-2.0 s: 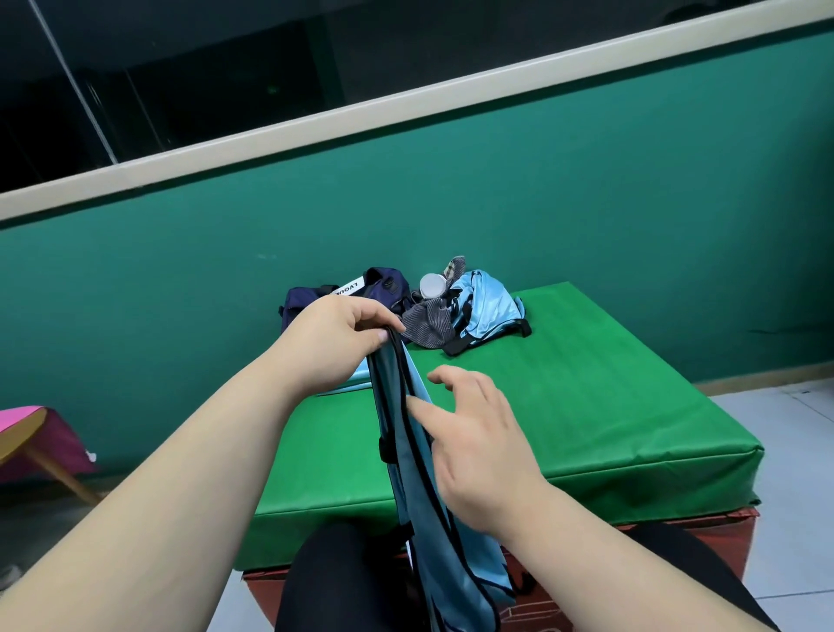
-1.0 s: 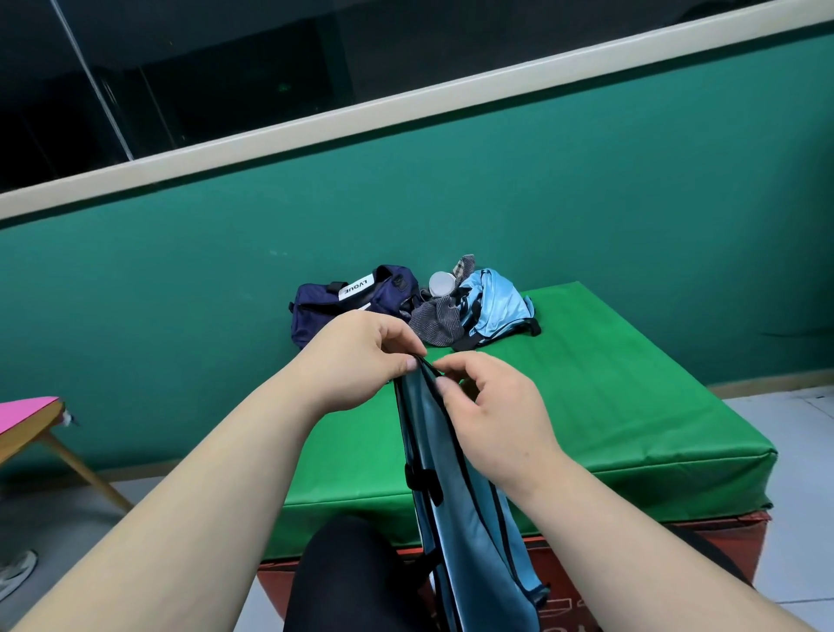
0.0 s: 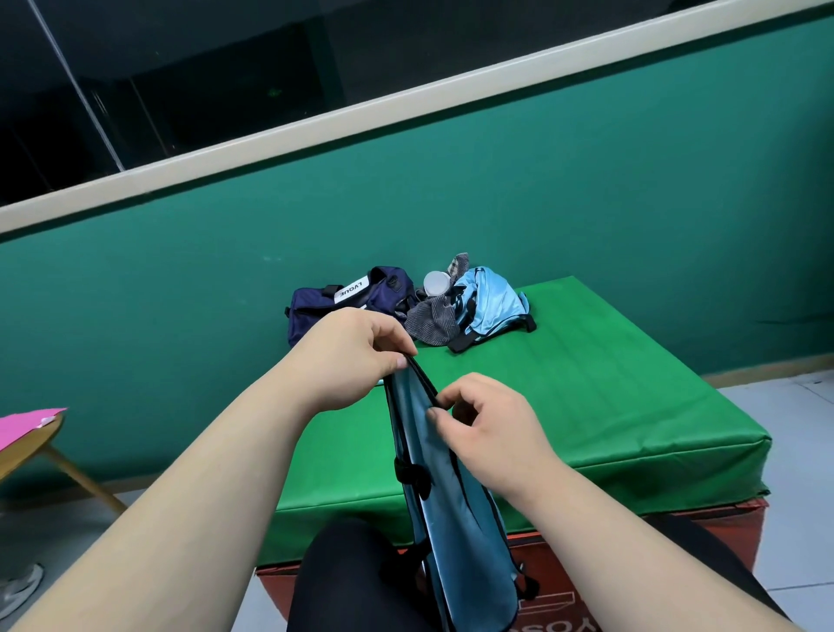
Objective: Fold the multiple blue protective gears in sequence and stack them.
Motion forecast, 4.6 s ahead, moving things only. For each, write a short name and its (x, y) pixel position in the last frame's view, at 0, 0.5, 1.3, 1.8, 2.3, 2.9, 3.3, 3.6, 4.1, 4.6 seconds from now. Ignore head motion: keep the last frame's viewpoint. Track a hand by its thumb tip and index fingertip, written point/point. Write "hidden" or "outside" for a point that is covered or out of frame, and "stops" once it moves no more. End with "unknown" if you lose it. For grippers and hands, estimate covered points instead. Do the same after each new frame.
light blue sports bib with black trim: (459, 521) (455, 523) (441, 512) (453, 511) (461, 503) (474, 496) (471, 492) (466, 490) (476, 493) (475, 490)
left hand: (401, 358)/(412, 358) (394, 355)/(407, 354) (356, 339)/(371, 339) (352, 345)/(366, 345) (340, 343)/(349, 342) (310, 333)/(319, 330) (292, 334)/(301, 329) (288, 338)/(295, 337) (290, 349)/(300, 345) (277, 356)/(288, 354)
right hand: (428, 413)/(436, 414) (432, 423)/(445, 426) (437, 419)/(431, 395) (475, 432)/(469, 430) (505, 421)/(493, 416) (505, 387)/(512, 384) (507, 389)/(515, 397) (510, 367)/(543, 400) (537, 390)/(567, 392) (571, 367)/(569, 339)

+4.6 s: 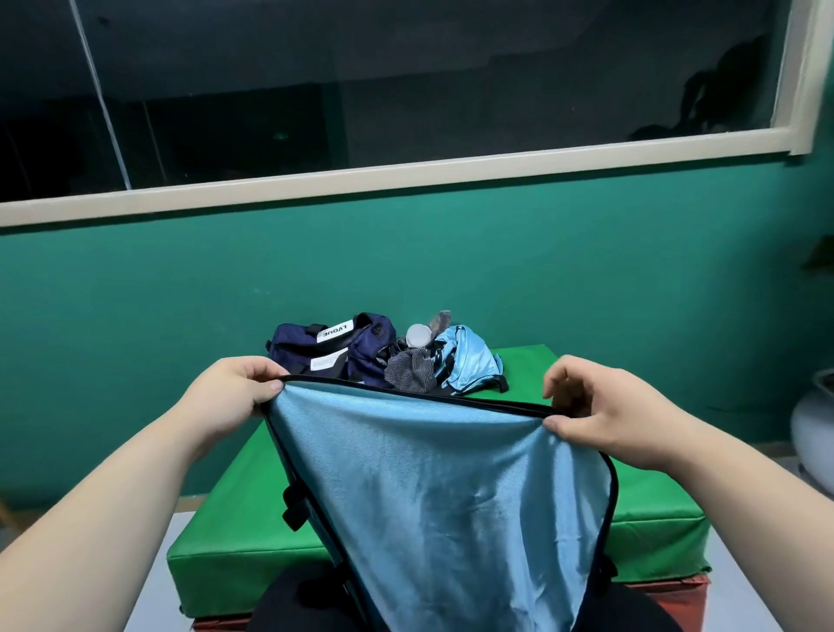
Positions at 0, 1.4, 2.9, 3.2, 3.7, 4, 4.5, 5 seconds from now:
light blue sports bib with black trim: (453, 534) (457, 534) (456, 439) (455, 370) (447, 230) (463, 279) (475, 445) (471, 445)
left hand: (276, 388)/(288, 387) (289, 420)/(293, 415) (330, 343)/(329, 337) (355, 293)/(353, 289) (340, 168)/(337, 162) (348, 272)/(347, 268) (355, 420)/(356, 418) (374, 391)/(377, 389)
right hand: (547, 426)/(547, 402) (598, 381)/(586, 380) (570, 328)/(568, 328) (544, 272)/(539, 274) (557, 115)/(548, 115) (593, 230)/(585, 226) (597, 390)/(593, 385) (549, 375)/(548, 375)

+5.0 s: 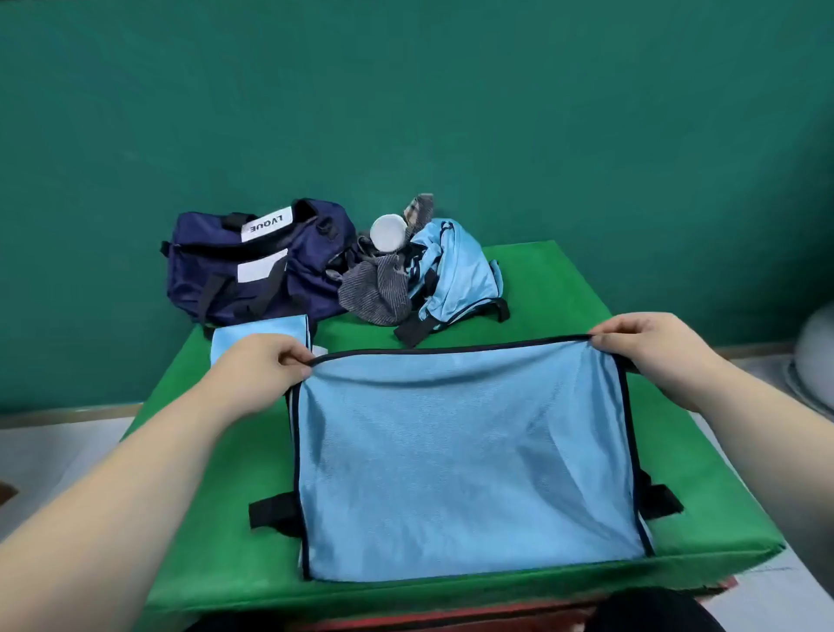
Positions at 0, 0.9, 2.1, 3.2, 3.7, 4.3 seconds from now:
light blue sports bib with black trim: (463, 463) (457, 447) (457, 445) (458, 458) (461, 454) (450, 456)
left hand: (309, 368)/(313, 367) (345, 403)/(352, 395) (288, 488)/(308, 454) (302, 539)/(293, 541) (305, 525)/(294, 514) (350, 539)/(368, 515)
right hand: (591, 343)/(589, 344) (510, 379)/(504, 373) (313, 489)/(336, 435) (316, 500)/(327, 447) (313, 500)/(325, 446) (465, 512)/(456, 464)

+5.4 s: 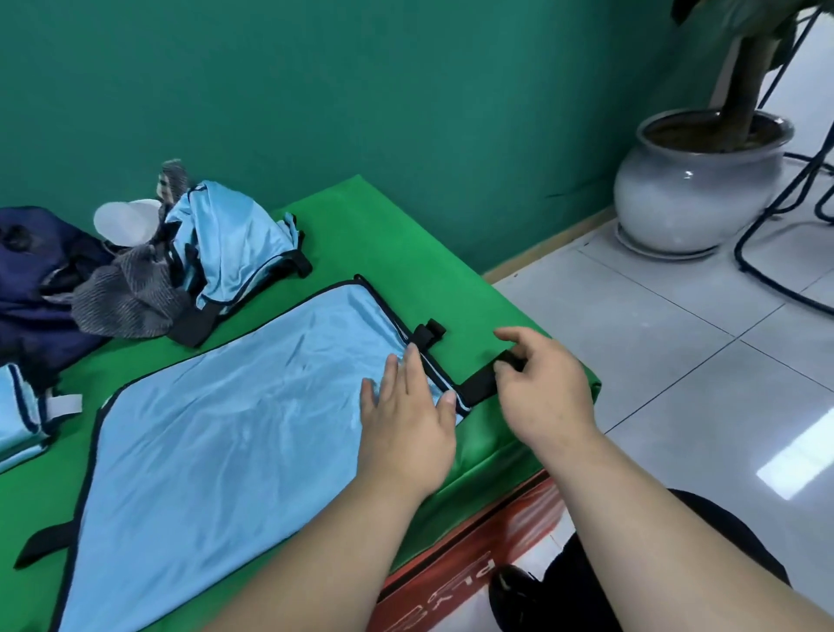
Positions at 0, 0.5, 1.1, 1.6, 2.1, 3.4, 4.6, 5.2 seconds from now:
light blue sports bib with black trim: (241, 443) (240, 443) (248, 428) (243, 435) (246, 434) (225, 472) (242, 457) (242, 454)
left hand: (446, 387)/(408, 344) (460, 382)/(421, 347) (461, 379)/(415, 329) (460, 380)/(416, 329) (464, 384)/(420, 332) outside outside outside
right hand: (502, 365)/(492, 330) (457, 339)/(456, 311) (452, 299)/(451, 305) (453, 305)/(447, 307) (470, 351)/(457, 320) (453, 464)/(419, 436) (472, 414)/(452, 412) (468, 416)/(460, 406)

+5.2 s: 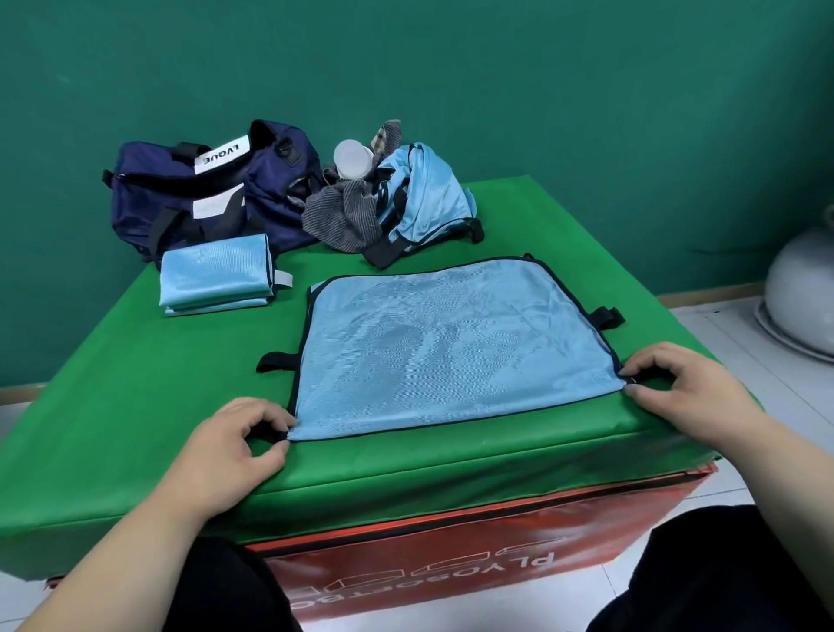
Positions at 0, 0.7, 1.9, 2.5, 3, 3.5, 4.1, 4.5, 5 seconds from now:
light blue sports bib with black trim: (446, 348) (445, 348) (449, 383) (446, 374) (446, 354) (433, 355) (411, 367) (378, 354) (316, 269)
left hand: (289, 449)/(287, 438) (282, 451)/(290, 431) (242, 494)/(249, 487) (244, 388)/(239, 382) (297, 317)/(298, 311) (323, 403)/(321, 388) (350, 413)/(316, 375) (300, 386)/(297, 360) (233, 205)/(201, 147)
right hand: (622, 394)/(624, 381) (627, 389)/(624, 381) (675, 442)/(679, 437) (644, 330)/(648, 336) (577, 301)/(577, 302) (427, 323)/(414, 315) (324, 327)/(313, 324) (319, 305)/(308, 305) (378, 141)/(328, 85)

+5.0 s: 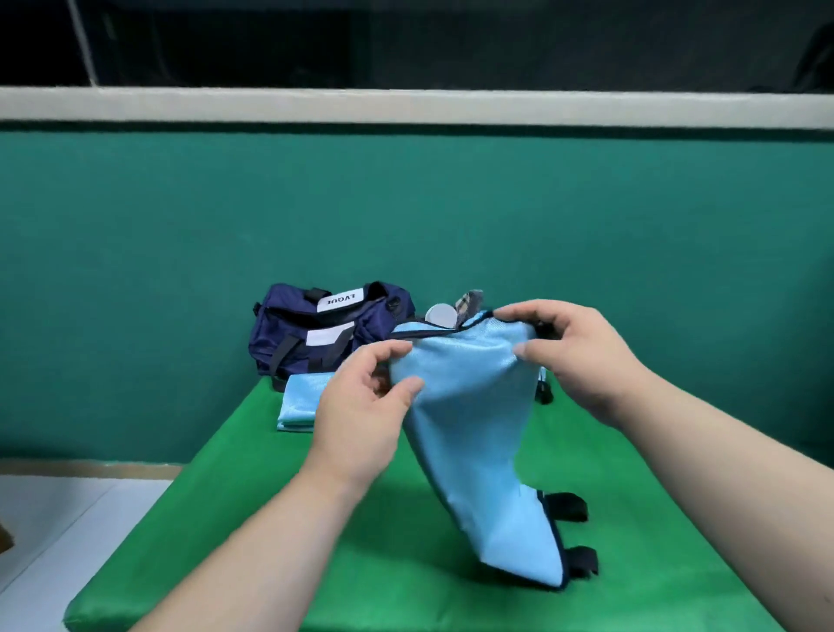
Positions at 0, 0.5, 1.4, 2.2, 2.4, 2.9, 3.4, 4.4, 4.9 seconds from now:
light blue sports bib with black trim: (476, 443) (603, 502) (493, 462) (473, 517) (472, 517) (471, 518) (472, 516) (474, 511) (481, 526)
left hand: (417, 384)/(413, 350) (473, 356)/(491, 283) (458, 492)/(477, 441) (441, 579)/(449, 539) (439, 582)/(444, 550) (441, 584)/(451, 555) (428, 549)/(417, 519) (414, 412)/(414, 398) (456, 446)/(463, 441)
right hand: (518, 353)/(496, 321) (670, 318)/(645, 253) (560, 485)/(539, 452) (548, 581)/(520, 540) (549, 582)/(528, 545) (533, 556)/(512, 536) (530, 558)/(502, 519) (511, 488)/(506, 483) (521, 481)/(518, 474)

